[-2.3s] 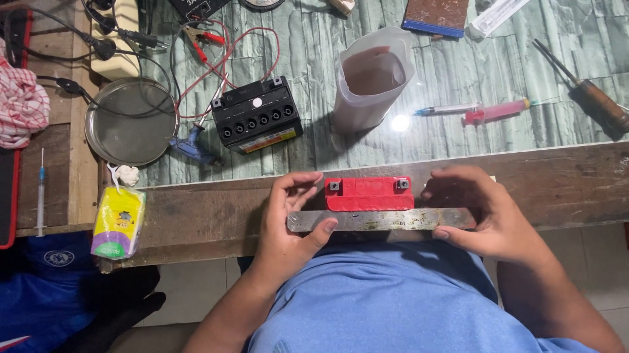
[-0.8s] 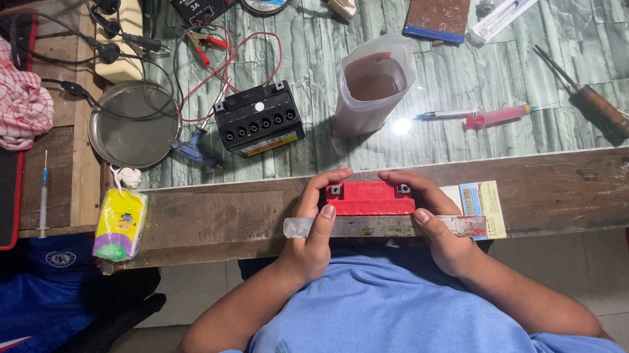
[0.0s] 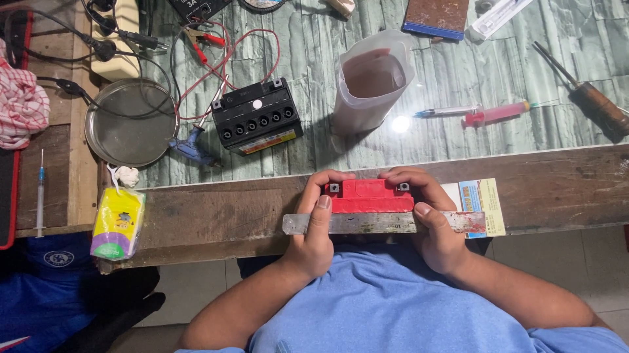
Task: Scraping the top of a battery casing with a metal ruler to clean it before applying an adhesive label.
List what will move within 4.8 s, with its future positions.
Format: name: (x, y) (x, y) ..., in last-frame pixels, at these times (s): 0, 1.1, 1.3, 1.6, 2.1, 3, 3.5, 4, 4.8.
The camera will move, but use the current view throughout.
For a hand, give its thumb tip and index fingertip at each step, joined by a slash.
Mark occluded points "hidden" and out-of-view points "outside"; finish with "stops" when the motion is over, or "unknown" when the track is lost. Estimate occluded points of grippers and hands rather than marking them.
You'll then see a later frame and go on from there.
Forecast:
left hand: (324, 196)/(345, 180) (331, 199)/(343, 173) (332, 202)/(344, 173) (331, 202)/(344, 175) (342, 216)/(330, 183) (323, 202)/(315, 237) (316, 209)/(319, 204) (317, 225)/(314, 245) (319, 227)/(318, 246)
right hand: (419, 206)/(392, 178) (418, 204)/(392, 180) (419, 203)/(393, 178) (417, 202)/(391, 178) (418, 218)/(407, 173) (427, 213)/(438, 241) (435, 217)/(438, 230) (430, 212)/(432, 230) (430, 218)/(410, 229)

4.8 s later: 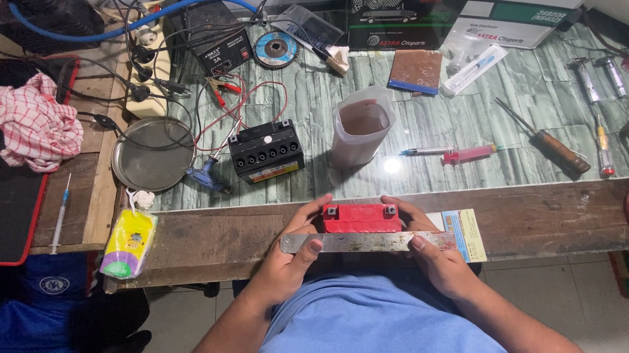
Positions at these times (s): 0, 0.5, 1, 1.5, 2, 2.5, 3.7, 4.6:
right hand: (414, 236)/(397, 248) (412, 235)/(402, 249) (413, 236)/(386, 237) (410, 235)/(391, 245) (409, 236)/(384, 242) (409, 241)/(410, 266) (411, 236)/(408, 258) (411, 236)/(405, 258)

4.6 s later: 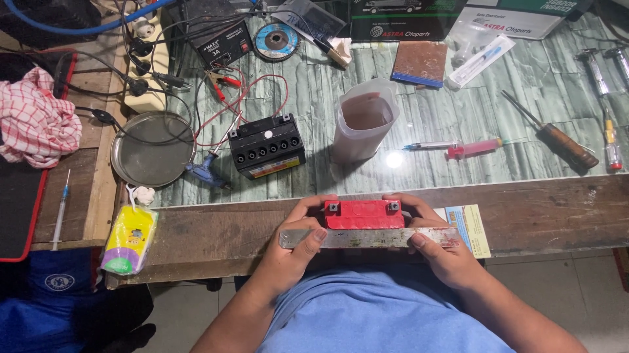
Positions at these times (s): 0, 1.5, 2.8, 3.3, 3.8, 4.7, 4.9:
metal ruler: (369, 238) (511, 164) (485, 161) (489, 161) (488, 163) (486, 171) (465, 176)
small clear syringe with blue tip: (431, 146) (431, 146) hidden hidden (440, 137) (419, 126) (409, 133)
left hand: (323, 229)/(323, 253) (371, 245)/(362, 218) (434, 258)/(378, 222) (430, 253)/(379, 218) (385, 234)/(383, 205) (377, 240)/(359, 207) (375, 255)/(348, 217)
right hand: (415, 233)/(409, 255) (560, 177)/(555, 185) (520, 169)/(516, 182) (531, 171)/(528, 167) (534, 167)/(529, 164) (526, 174)/(543, 168) (503, 201)/(511, 182)

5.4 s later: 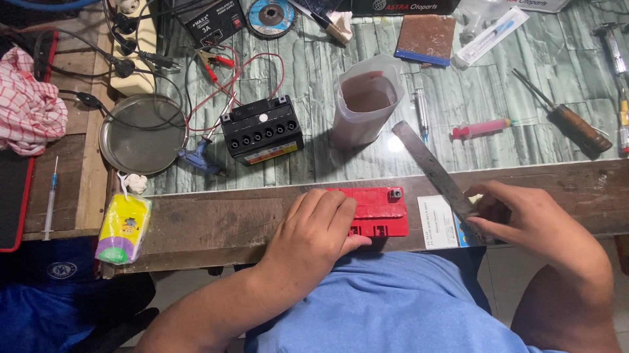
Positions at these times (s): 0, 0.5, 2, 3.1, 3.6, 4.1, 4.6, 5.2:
metal ruler: (439, 180) (430, 176) (435, 178) (435, 178) (435, 178) (435, 178) (435, 178) (422, 159)
small clear syringe with blue tip: (422, 114) (422, 114) (422, 114) (422, 114) (422, 114) (409, 112) (442, 100) (442, 100)
left hand: (373, 242)/(350, 207) (372, 244)/(346, 209) (339, 221)/(342, 204) (387, 241)/(338, 204) (370, 242)/(339, 206) (368, 242)/(340, 205) (367, 242)/(339, 204) (361, 243)/(338, 203)
right hand: (471, 224)/(468, 201) (456, 223)/(453, 190) (398, 220)/(388, 199) (401, 250)/(400, 191) (457, 136)/(459, 103) (415, 122)/(417, 105) (421, 150)/(423, 126) (456, 178)/(422, 152)

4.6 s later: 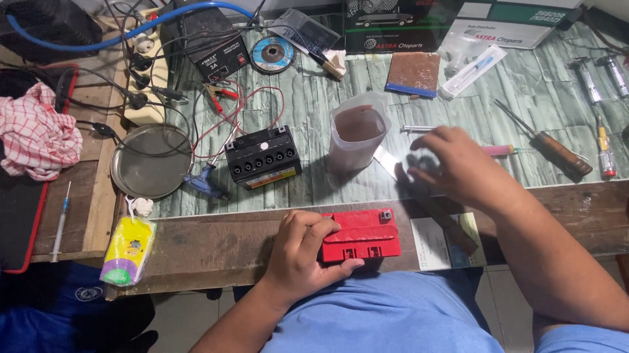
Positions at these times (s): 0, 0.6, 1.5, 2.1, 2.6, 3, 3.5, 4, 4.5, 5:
metal ruler: (426, 200) (413, 183) (435, 171) (501, 196) (543, 192) (552, 185) (538, 166) (516, 152) stops
pink syringe: (494, 150) (494, 150) (494, 150) (494, 150) (486, 139) stops
left hand: (360, 263)/(334, 226) (354, 264)/(333, 225) (352, 264)/(332, 225) (352, 263)/(333, 225) (352, 263)/(333, 225) (352, 262)/(334, 223) (351, 262)/(333, 223) (357, 258)/(336, 227) (344, 242)/(336, 234) (343, 240)/(332, 233)
right hand: (411, 175)/(412, 153) (445, 201)/(413, 177) (436, 194)/(437, 182) (523, 220)/(515, 203) (548, 212)/(571, 212) (560, 207)/(580, 211) (531, 180)/(533, 179) (458, 198)/(457, 181) (381, 243)/(374, 220) (390, 235)/(381, 228)

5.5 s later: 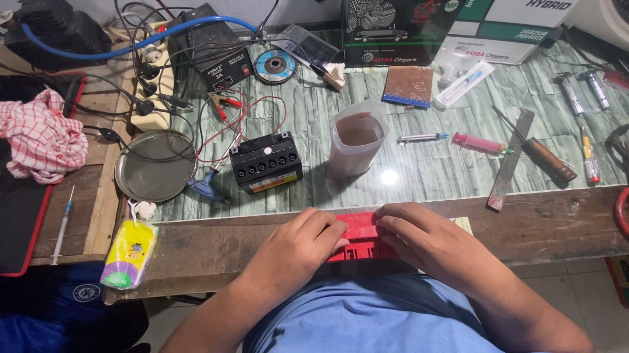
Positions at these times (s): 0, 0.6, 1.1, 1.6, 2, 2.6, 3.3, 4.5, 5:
left hand: (345, 240)/(336, 235) (344, 233)/(339, 232) (335, 240)/(342, 228) (328, 232)/(333, 223) (329, 234)/(332, 222) (332, 240)/(332, 223) (312, 219)/(320, 210) (295, 231)/(293, 230) (187, 206)/(159, 181)
right hand: (384, 236)/(379, 222) (388, 240)/(377, 223) (390, 233)/(380, 220) (388, 234)/(380, 218) (390, 233)/(384, 223) (391, 234)/(386, 224) (396, 236)/(390, 219) (424, 227)/(438, 225) (462, 208)/(443, 193)

